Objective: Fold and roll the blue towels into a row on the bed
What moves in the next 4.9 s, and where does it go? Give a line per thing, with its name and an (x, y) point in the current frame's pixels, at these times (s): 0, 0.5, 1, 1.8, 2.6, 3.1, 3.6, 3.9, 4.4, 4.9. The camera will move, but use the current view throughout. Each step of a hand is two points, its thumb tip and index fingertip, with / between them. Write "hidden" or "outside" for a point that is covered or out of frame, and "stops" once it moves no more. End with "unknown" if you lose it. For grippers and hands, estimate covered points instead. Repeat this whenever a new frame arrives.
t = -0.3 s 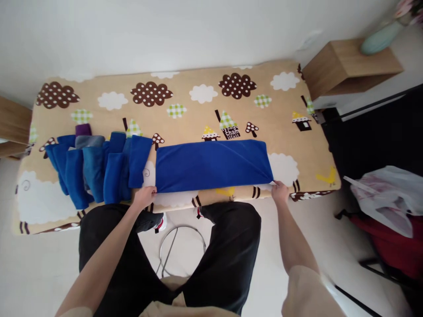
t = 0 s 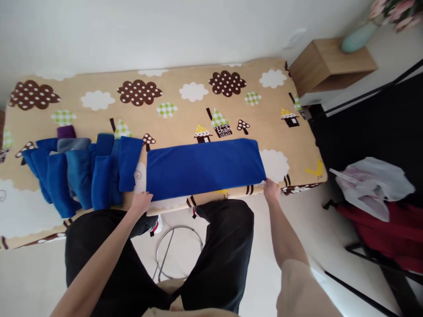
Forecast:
long blue towel: (205, 168) (200, 168) (199, 170) (199, 172) (200, 172) (198, 171) (201, 170) (199, 166) (209, 167) (215, 166)
left hand: (146, 200)/(150, 200) (172, 188)/(171, 187) (172, 188)/(171, 188) (172, 189)/(171, 189) (172, 191)/(171, 190) (171, 191)/(170, 191) (173, 191)/(172, 190) (174, 190)/(172, 189) (174, 188)/(174, 189) (216, 173)/(218, 165)
right hand: (267, 184)/(264, 179) (211, 170)/(210, 160) (215, 172)/(214, 162) (251, 170)/(253, 161) (223, 156)/(221, 147) (249, 144)/(250, 135) (242, 149)/(243, 139) (206, 180)/(209, 167) (207, 186)/(211, 174) (208, 182)/(209, 172)

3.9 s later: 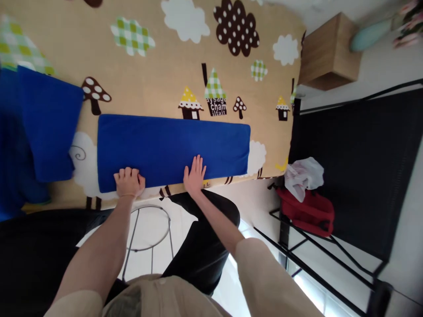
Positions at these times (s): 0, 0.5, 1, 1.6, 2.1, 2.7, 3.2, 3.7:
long blue towel: (178, 151) (190, 153) (199, 153) (198, 152) (198, 154) (193, 152) (181, 152) (176, 153)
left hand: (141, 179)/(139, 176) (143, 178)/(142, 177) (200, 164)/(203, 154) (124, 163)/(121, 147) (206, 161)/(213, 153) (132, 162)/(129, 144) (135, 180)/(134, 161) (137, 181)/(134, 162)
right hand: (188, 171)/(193, 157) (186, 176)/(192, 162) (188, 173)/(191, 160) (186, 177)/(191, 164) (185, 176)/(189, 166) (186, 176)/(190, 163) (188, 175)/(191, 165) (191, 177)/(187, 183)

